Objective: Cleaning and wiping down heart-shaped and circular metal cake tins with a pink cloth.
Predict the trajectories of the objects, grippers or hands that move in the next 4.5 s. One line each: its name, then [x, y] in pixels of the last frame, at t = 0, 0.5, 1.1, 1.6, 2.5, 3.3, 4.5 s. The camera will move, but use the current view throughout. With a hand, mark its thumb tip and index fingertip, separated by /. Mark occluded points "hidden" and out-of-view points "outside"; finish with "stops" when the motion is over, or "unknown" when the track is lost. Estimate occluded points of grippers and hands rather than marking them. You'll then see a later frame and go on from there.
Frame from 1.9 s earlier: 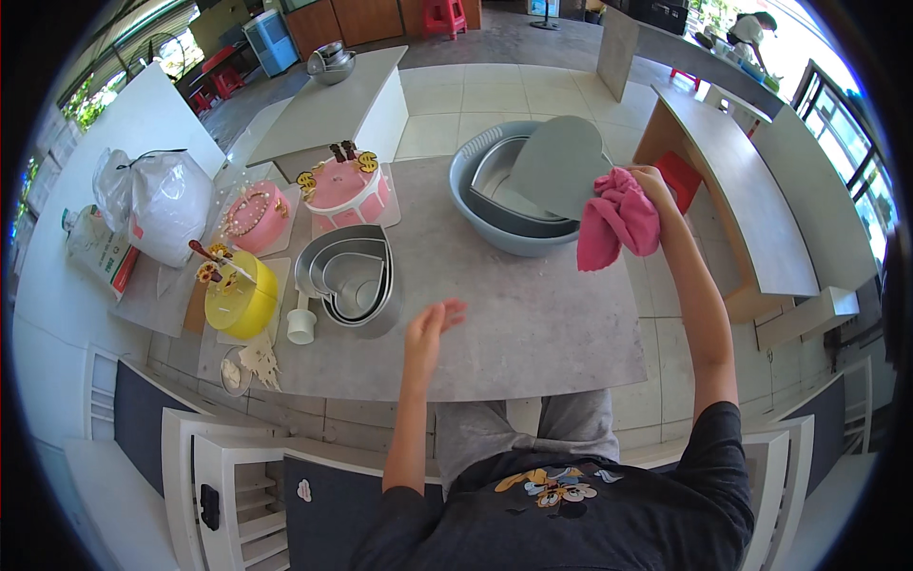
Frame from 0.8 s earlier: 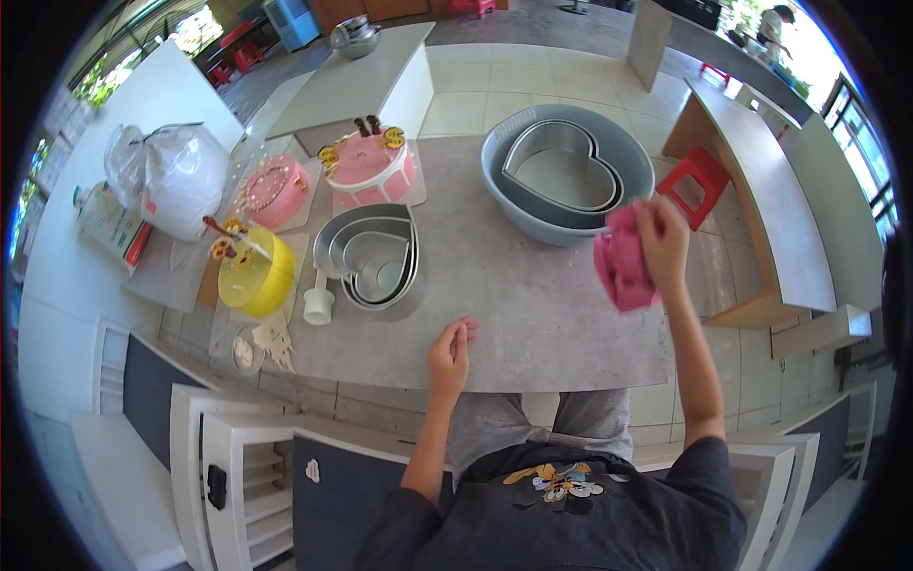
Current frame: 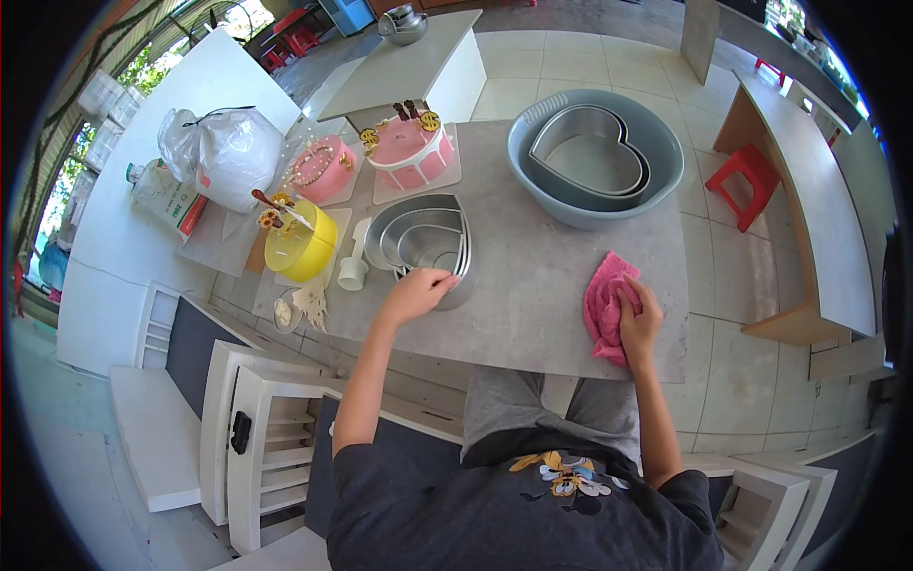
pink cloth: [609, 304] [608, 305] [609, 304] [608, 305] [601, 318] [636, 275] [504, 206]
large heart-shaped metal cake tin: [421, 251] [485, 262] [495, 259] [495, 259] [505, 263] [517, 263] [535, 154]
nested smaller heart-shaped metal cake tins: [425, 247] [485, 258] [396, 198] [392, 225] [391, 234] stops
left hand: [457, 280]/[443, 289] [487, 311]/[483, 304] [400, 260]/[386, 266] [399, 255]/[392, 256] [459, 260]/[459, 241] [449, 275]/[450, 242] [463, 241]/[437, 173]
right hand: [623, 293]/[628, 278] [622, 290]/[625, 277] [623, 293]/[625, 278] [622, 293]/[622, 281] [599, 349]/[608, 320] [637, 276]/[646, 247] [503, 244]/[485, 230]

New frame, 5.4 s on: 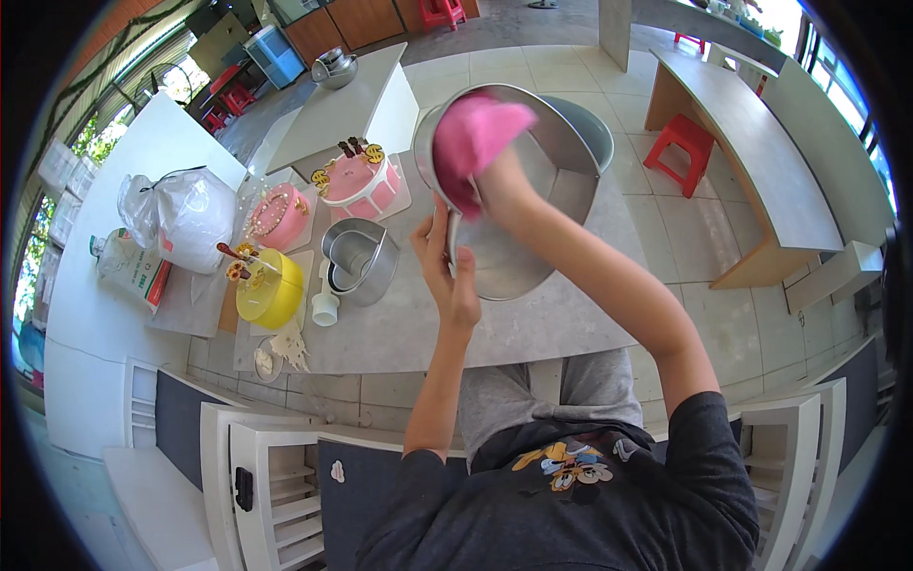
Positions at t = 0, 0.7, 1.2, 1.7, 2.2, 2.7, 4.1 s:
pink cloth: [472, 140] [499, 198] [532, 212] [477, 257] [427, 258] [472, 259] [453, 184]
large heart-shaped metal cake tin: [511, 193] [485, 158] [487, 191] [491, 193] [468, 203] [468, 209] [475, 172]
left hand: [460, 244]/[437, 201] [474, 236]/[424, 186] [456, 243]/[431, 197] [429, 244]/[416, 206] [421, 273]/[419, 227] [394, 259]/[400, 221] [446, 255]/[402, 203]
right hand: [451, 130]/[449, 122] [455, 195]/[431, 188] [522, 198]/[520, 191] [501, 261]/[481, 235] [448, 240]/[428, 226] [468, 268]/[450, 245] [435, 224]/[413, 219]

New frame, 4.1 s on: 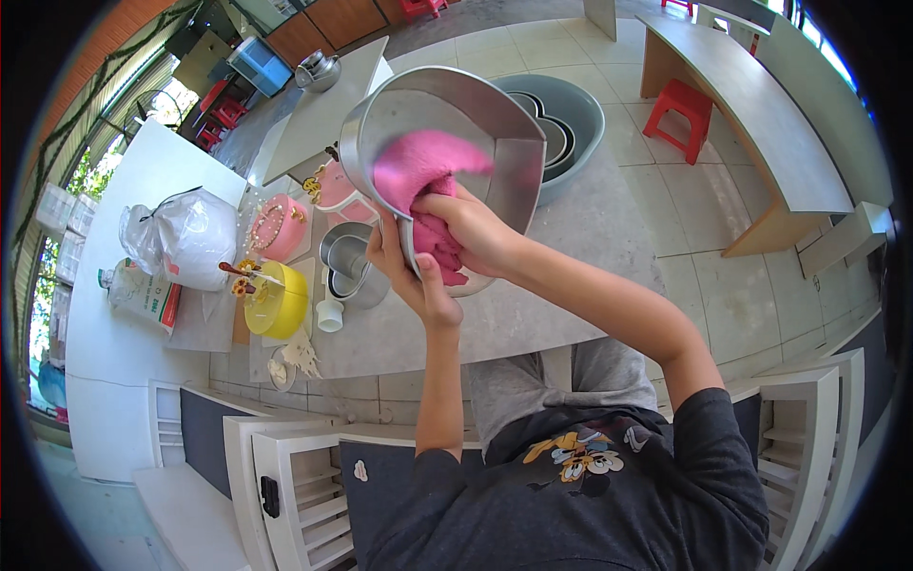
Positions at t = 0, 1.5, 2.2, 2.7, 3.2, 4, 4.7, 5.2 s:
pink cloth: [428, 183] [535, 213] [499, 201] [515, 169] [466, 152] [465, 141] [455, 162] [389, 145]
large heart-shaped metal cake tin: [448, 168] [523, 170] [519, 205] [485, 201] [467, 189] [539, 131] [504, 225] [472, 181]
left hand: [424, 261]/[378, 209] [540, 266]/[537, 208] [479, 216]/[474, 195] [537, 170]/[542, 156] [484, 144]/[477, 130] [469, 169]/[449, 147] [440, 175]/[438, 144] [387, 165]/[367, 143]
right hand: [413, 227]/[392, 224] [582, 164]/[595, 124] [569, 189]/[564, 139] [543, 178]/[555, 141] [515, 203]/[538, 151] [619, 144]/[631, 114] [567, 232]/[552, 158] [545, 212]/[580, 149]

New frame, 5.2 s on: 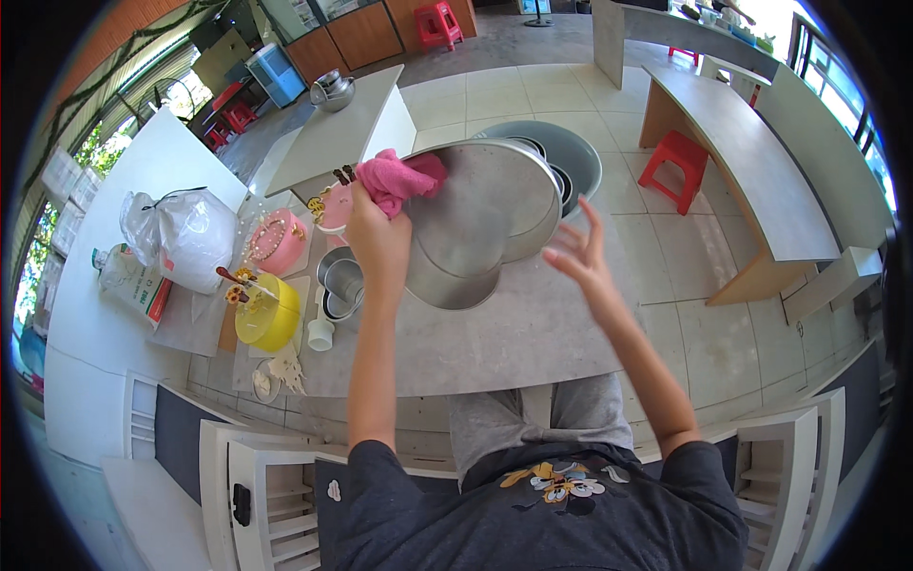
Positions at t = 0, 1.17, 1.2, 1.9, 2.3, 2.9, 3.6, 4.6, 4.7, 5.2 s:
pink cloth: [398, 178] [451, 211] [454, 213] [437, 235] [432, 198] [455, 212] [445, 223] [433, 218] [450, 223] [469, 221]
large heart-shaped metal cake tin: [472, 221] [513, 232] [513, 235] [502, 228] [499, 227] [529, 203] [509, 244] [514, 206] [506, 223] [517, 224]
left hand: [394, 198]/[378, 175] [437, 229]/[425, 196] [437, 231]/[427, 196] [437, 251]/[428, 214] [421, 217]/[407, 179] [463, 224]/[406, 165] [442, 243]/[439, 199] [416, 224]/[412, 205] [430, 232]/[422, 207] [449, 236]/[433, 214]
right hand: [538, 257]/[575, 199] [556, 253]/[599, 174] [556, 255]/[598, 174] [550, 254]/[583, 155] [539, 255]/[591, 168] [566, 232]/[612, 148] [542, 276]/[556, 182] [565, 239]/[599, 166] [565, 249]/[578, 166] [583, 227]/[581, 153]

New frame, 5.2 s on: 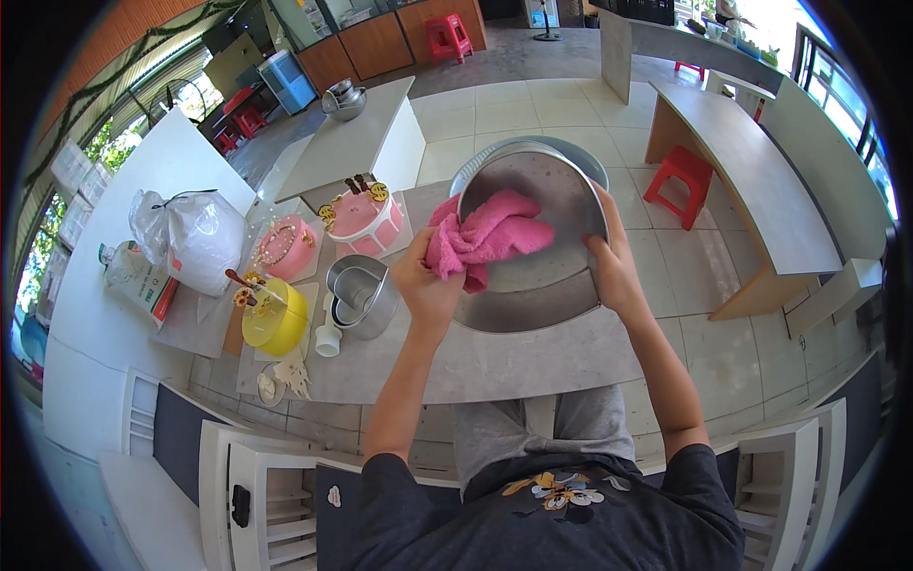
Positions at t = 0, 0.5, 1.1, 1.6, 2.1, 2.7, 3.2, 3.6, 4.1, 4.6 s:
pink cloth: [482, 236] [475, 233] [454, 250] [489, 235] [451, 232] [397, 227] [507, 256] [515, 255] [504, 277] [461, 254]
large heart-shaped metal cake tin: [528, 240] [513, 290] [513, 253] [528, 272] [500, 267] [543, 272] [538, 277] [528, 291] [532, 272] [495, 221]
left hand: [462, 250]/[448, 228] [491, 248]/[500, 223] [462, 237]/[446, 219] [508, 252]/[517, 223] [453, 237]/[443, 195] [394, 233]/[370, 206] [474, 265]/[470, 230] [508, 256]/[496, 214] [491, 253]/[496, 215] [419, 233]/[411, 226]
right hand: [590, 244]/[590, 174] [541, 301]/[531, 229] [555, 287]/[560, 216] [538, 277]/[540, 202] [566, 280]/[545, 214] [598, 255]/[577, 205] [580, 263]/[576, 216] [551, 271]/[552, 213] [543, 279]/[544, 211] [573, 264]/[606, 179]

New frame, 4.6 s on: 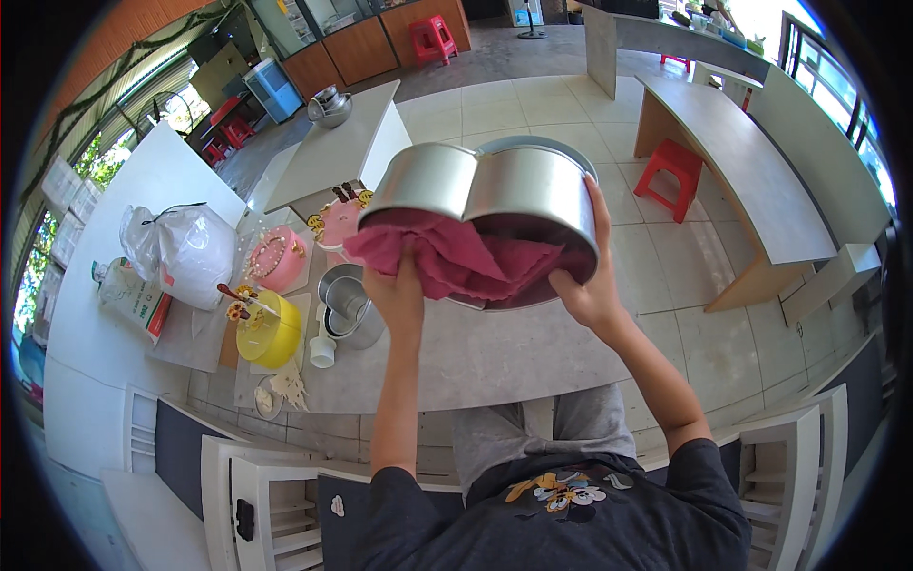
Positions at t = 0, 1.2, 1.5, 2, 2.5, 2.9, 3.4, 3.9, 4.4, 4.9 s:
pink cloth: [449, 258] [483, 261] [486, 273] [499, 252] [560, 263] [484, 228] [560, 299] [455, 274] [493, 271] [526, 280]
large heart-shaped metal cake tin: [482, 224] [527, 233] [534, 245] [467, 273] [502, 245] [500, 260] [515, 266] [540, 240] [537, 316] [514, 325]
left hand: [406, 239]/[397, 233] [518, 285]/[520, 244] [505, 296]/[498, 259] [476, 221]/[488, 215] [561, 287]/[574, 262] [477, 231]/[478, 222] [552, 338]/[555, 300] [486, 279]/[477, 241] [492, 290]/[483, 245] [536, 331]/[556, 293]
right hand: [564, 265]/[595, 177] [601, 247]/[624, 207] [602, 274]/[631, 257] [552, 290]/[562, 256] [590, 283]/[594, 243] [593, 276]/[582, 244] [609, 275]/[610, 238] [624, 282]/[621, 238] [603, 311]/[572, 237] [587, 297]/[557, 236]

